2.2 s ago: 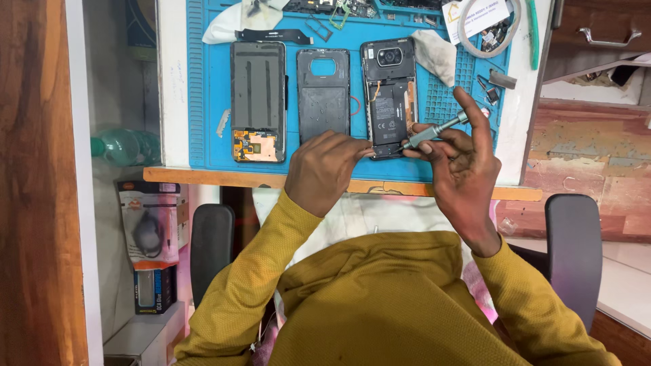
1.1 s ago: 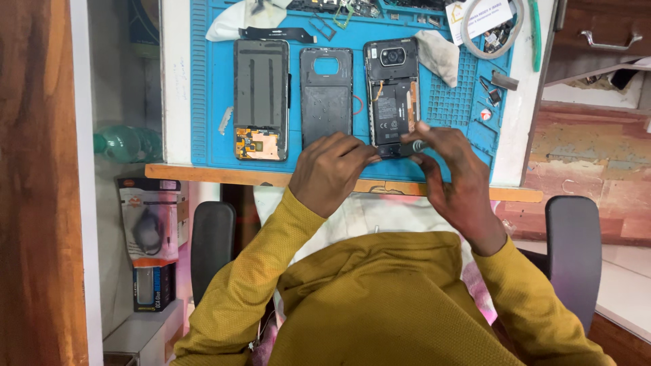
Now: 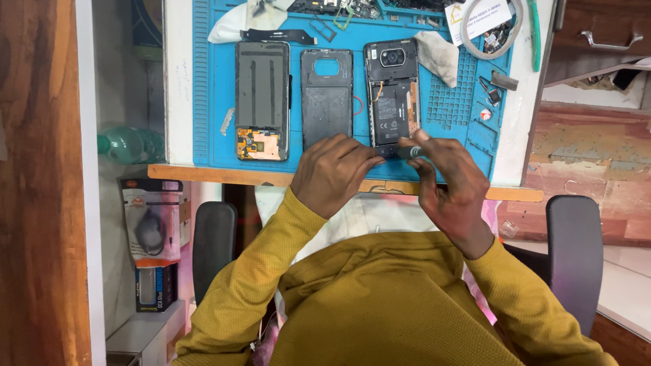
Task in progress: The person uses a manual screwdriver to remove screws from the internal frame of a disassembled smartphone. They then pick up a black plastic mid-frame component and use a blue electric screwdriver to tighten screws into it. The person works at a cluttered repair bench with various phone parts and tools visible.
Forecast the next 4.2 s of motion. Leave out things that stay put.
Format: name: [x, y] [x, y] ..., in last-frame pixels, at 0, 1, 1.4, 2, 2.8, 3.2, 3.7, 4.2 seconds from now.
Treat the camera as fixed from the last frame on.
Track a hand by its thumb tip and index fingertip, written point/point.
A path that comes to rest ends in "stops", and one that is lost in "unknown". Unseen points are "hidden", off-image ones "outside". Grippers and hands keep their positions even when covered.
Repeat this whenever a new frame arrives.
silver-blue precision screwdriver: [408, 153] [430, 146] [426, 148] [423, 151] [419, 154] [443, 143] [420, 150] [449, 134]
right hand: [421, 156]/[421, 130] [423, 155]/[467, 108] [420, 156]/[461, 110] [417, 159]/[456, 116] [418, 160]/[453, 122] [435, 151]/[486, 112] [416, 158]/[454, 114] [443, 140]/[494, 96]

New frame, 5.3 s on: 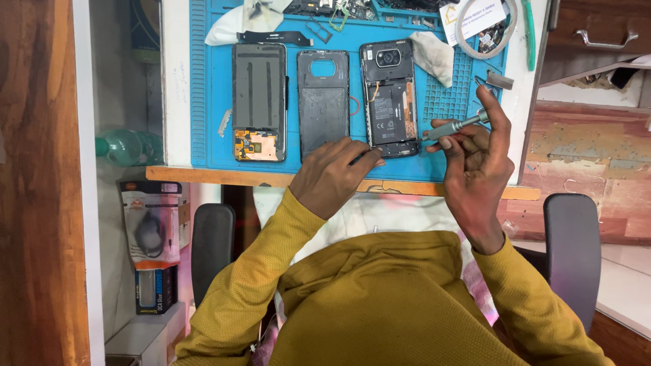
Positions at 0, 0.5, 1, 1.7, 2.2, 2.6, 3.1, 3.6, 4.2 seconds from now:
silver-blue precision screwdriver: [452, 127] [437, 136] [426, 142] [420, 147] [425, 145] [426, 147] [430, 138] [423, 137] [419, 141]
left hand: [376, 169]/[375, 155] [377, 168]/[373, 157] [377, 165]/[366, 161] [368, 160]/[369, 150] [371, 162]/[359, 164] [370, 161]/[360, 159] [374, 162]/[363, 162] stops
right hand: [448, 135]/[484, 94] [442, 142]/[454, 108] [442, 146]/[432, 123] [418, 153]/[409, 139] [435, 144]/[422, 128] [435, 144]/[419, 128] [426, 146]/[441, 114] [412, 148]/[457, 97] [410, 151]/[452, 103]

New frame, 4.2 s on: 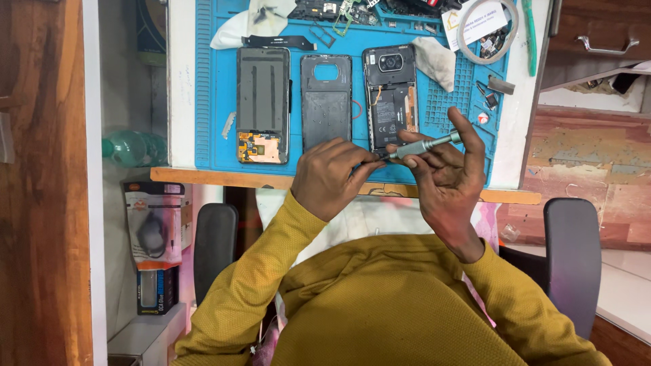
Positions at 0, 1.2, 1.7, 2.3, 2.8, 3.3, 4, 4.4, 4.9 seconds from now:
silver-blue precision screwdriver: [421, 146] [397, 148] [391, 151] [389, 147] [395, 149] [386, 155] [392, 147] [392, 149] [376, 105]
left hand: [379, 168]/[368, 164] [375, 166]/[370, 137] [372, 165]/[369, 138] [373, 165]/[368, 138] [373, 165]/[372, 137] [370, 165]/[367, 153] [319, 127]/[314, 123] [307, 118]/[300, 114] [307, 121]/[299, 113]
right hand: [412, 156]/[454, 109] [398, 154]/[409, 120] [392, 163]/[395, 132] [401, 155]/[392, 129] [395, 160]/[405, 129] [403, 154]/[385, 141] [406, 156]/[395, 128] [406, 154]/[395, 124] [371, 114]/[395, 62]

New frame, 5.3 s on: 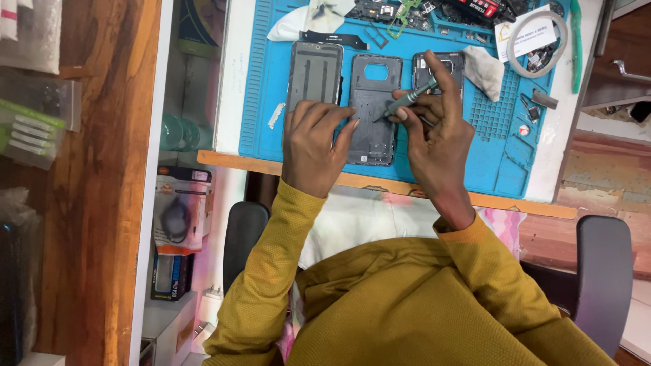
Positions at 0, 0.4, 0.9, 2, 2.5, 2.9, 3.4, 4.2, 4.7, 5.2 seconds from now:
silver-blue precision screwdriver: [411, 98] [407, 82] [401, 87] [398, 93] [399, 89] [401, 86] [507, 77] [497, 88] [497, 86] [508, 81]
left hand: [355, 123]/[350, 112] [354, 131]/[352, 113] [350, 126]/[349, 111] [370, 123]/[359, 104] [350, 117]/[346, 114] [348, 115]/[343, 114] [382, 145]/[378, 142] [402, 156]/[396, 150] [423, 125]/[443, 101] [435, 124]/[446, 102]
right hand: [402, 108]/[431, 56] [400, 89]/[434, 41] [395, 94]/[427, 45] [393, 99]/[430, 50] [390, 95]/[428, 51] [389, 96]/[428, 50] [501, 79]/[545, 53] [498, 86]/[540, 62] [496, 85]/[535, 63] [504, 81]/[556, 56]

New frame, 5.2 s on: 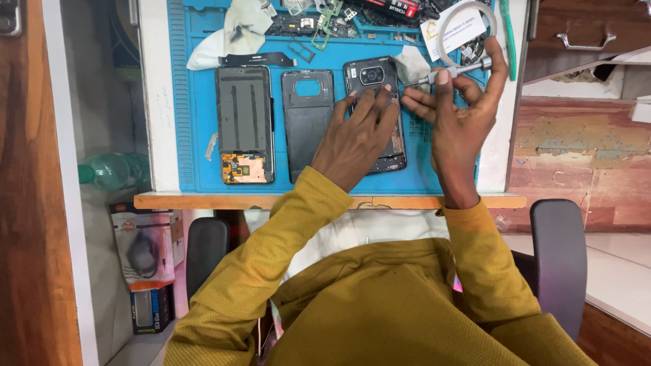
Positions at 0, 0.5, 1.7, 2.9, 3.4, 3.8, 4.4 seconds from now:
silver-blue precision screwdriver: [449, 73] [449, 77] [439, 75] [437, 77] [436, 76] [435, 75] [418, 81]
left hand: [382, 127]/[389, 103] [384, 127]/[387, 107] [370, 127]/[385, 85] stops
right hand: [442, 75]/[494, 40] [443, 79]/[495, 47] [427, 80]/[475, 42] [427, 81]/[476, 42] [428, 80]/[473, 41] [429, 79]/[470, 41] [409, 92]/[423, 52]

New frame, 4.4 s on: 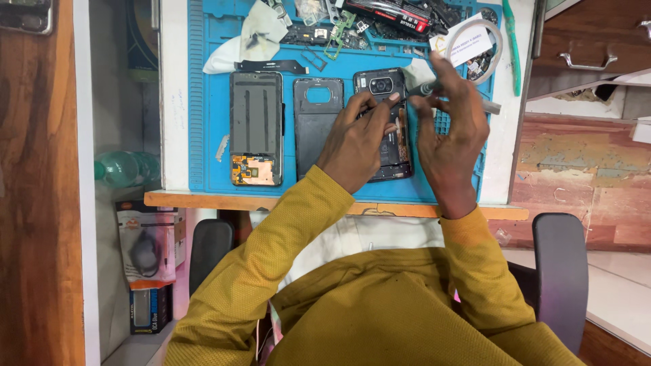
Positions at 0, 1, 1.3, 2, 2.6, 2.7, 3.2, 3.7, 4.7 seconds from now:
silver-blue precision screwdriver: [427, 88] [427, 83] [427, 83] [418, 98] [418, 97] [425, 92] [422, 85] [427, 81] [432, 83]
left hand: [380, 130]/[393, 94] [363, 125]/[363, 101] [355, 122]/[363, 97] [367, 123]/[366, 96] [367, 124]/[365, 97] [367, 125]/[366, 99] [364, 123]/[365, 98] [365, 122]/[366, 97] [357, 121]/[366, 96]
right hand: [418, 99]/[434, 61] [425, 91]/[445, 45] [418, 93]/[441, 51] [404, 105]/[454, 64] [408, 102]/[453, 62] [414, 96]/[462, 60] [413, 92]/[453, 51] [410, 87]/[463, 41] [417, 94]/[465, 49]

